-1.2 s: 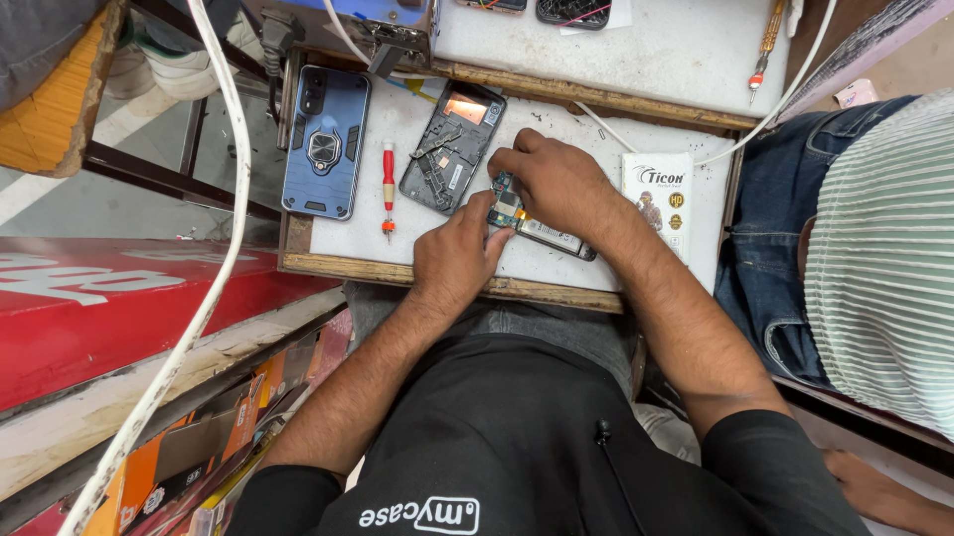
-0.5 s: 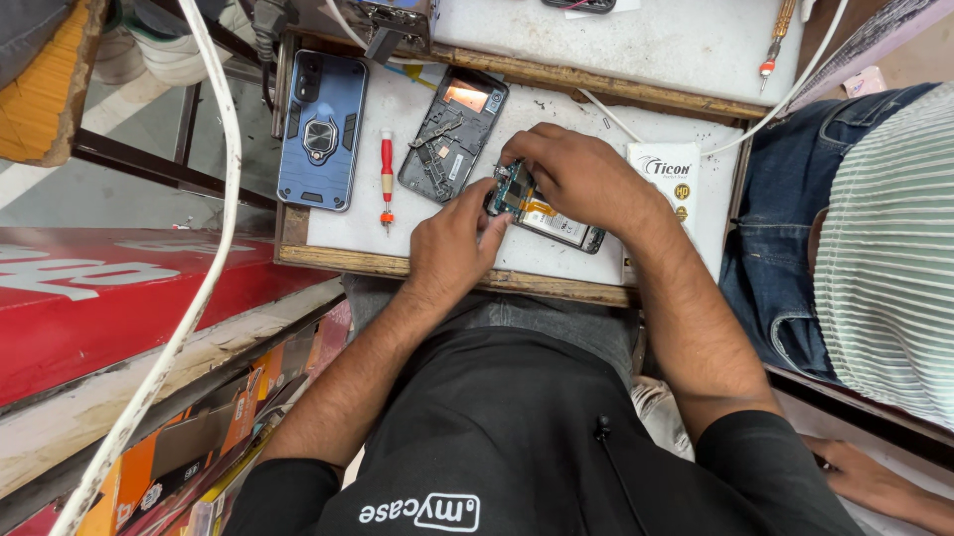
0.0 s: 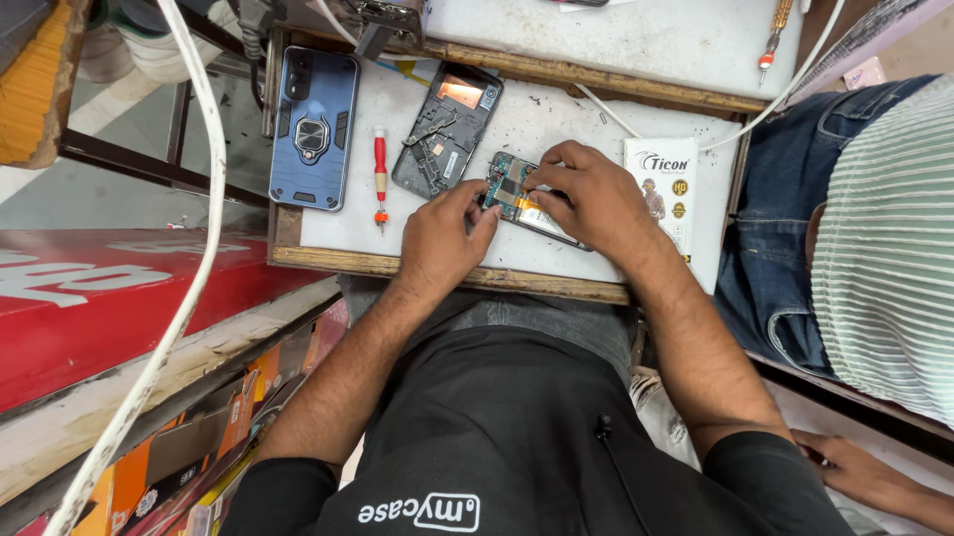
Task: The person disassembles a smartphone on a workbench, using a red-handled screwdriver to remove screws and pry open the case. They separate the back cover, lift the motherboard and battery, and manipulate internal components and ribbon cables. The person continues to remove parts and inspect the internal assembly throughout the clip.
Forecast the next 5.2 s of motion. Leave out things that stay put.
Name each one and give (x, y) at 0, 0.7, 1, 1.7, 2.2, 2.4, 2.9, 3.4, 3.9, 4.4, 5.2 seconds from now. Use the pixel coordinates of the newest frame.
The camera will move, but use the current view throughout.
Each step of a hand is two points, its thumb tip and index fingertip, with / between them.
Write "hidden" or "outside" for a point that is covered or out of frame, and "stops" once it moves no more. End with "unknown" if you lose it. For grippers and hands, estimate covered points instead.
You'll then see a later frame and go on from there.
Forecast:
small blue-green phone motherboard: (508, 186) (508, 188) (509, 186) (508, 185) (508, 185) (508, 186) (506, 187) (508, 185) (516, 159) (535, 155) (528, 169)
left hand: (497, 212)/(485, 186) (495, 214)/(485, 189) (496, 212)/(486, 187) (497, 216)/(485, 189) (497, 212)/(485, 185) (495, 212)/(485, 186) (496, 213)/(486, 186) (491, 201)/(481, 203) (500, 166)/(490, 166) (520, 162)/(518, 148) (505, 178)/(505, 146)
right hand: (539, 200)/(531, 183) (529, 197)/(529, 181) (531, 197)/(529, 180) (529, 194)/(532, 183) (533, 206)/(527, 190) (526, 209)/(522, 194) (523, 208)/(524, 193) (545, 204)/(545, 195) (548, 172)/(540, 141) (544, 170)/(557, 157) (562, 189)/(568, 141)

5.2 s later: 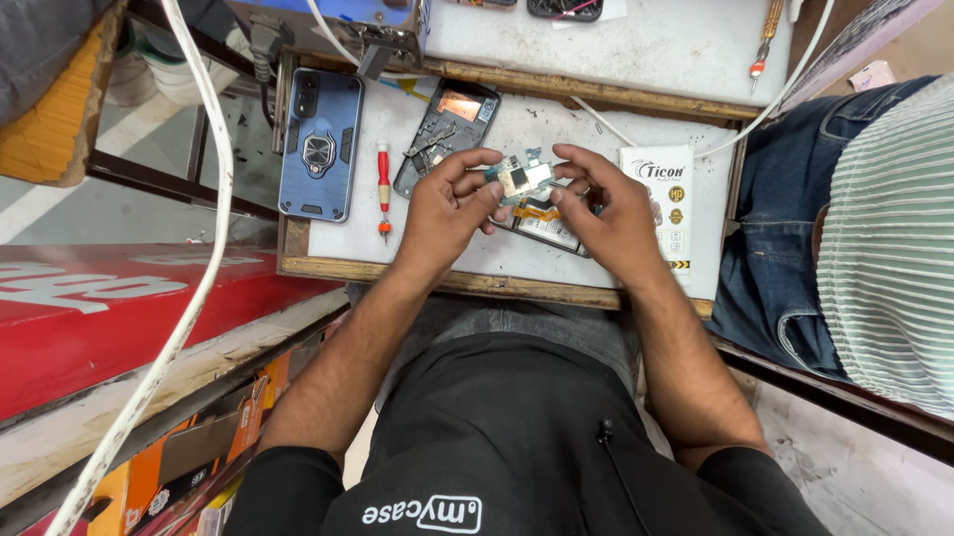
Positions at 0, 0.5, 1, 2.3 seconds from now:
small blue-green phone motherboard: (522, 179) (540, 208) (546, 214) (569, 200)
left hand: (499, 187)/(499, 157) (509, 223)/(522, 181) (511, 227)/(529, 185) (583, 232)/(572, 157)
right hand: (556, 197)/(560, 151) (559, 229)/(568, 175) (565, 237)/(572, 182) (608, 190)/(548, 158)

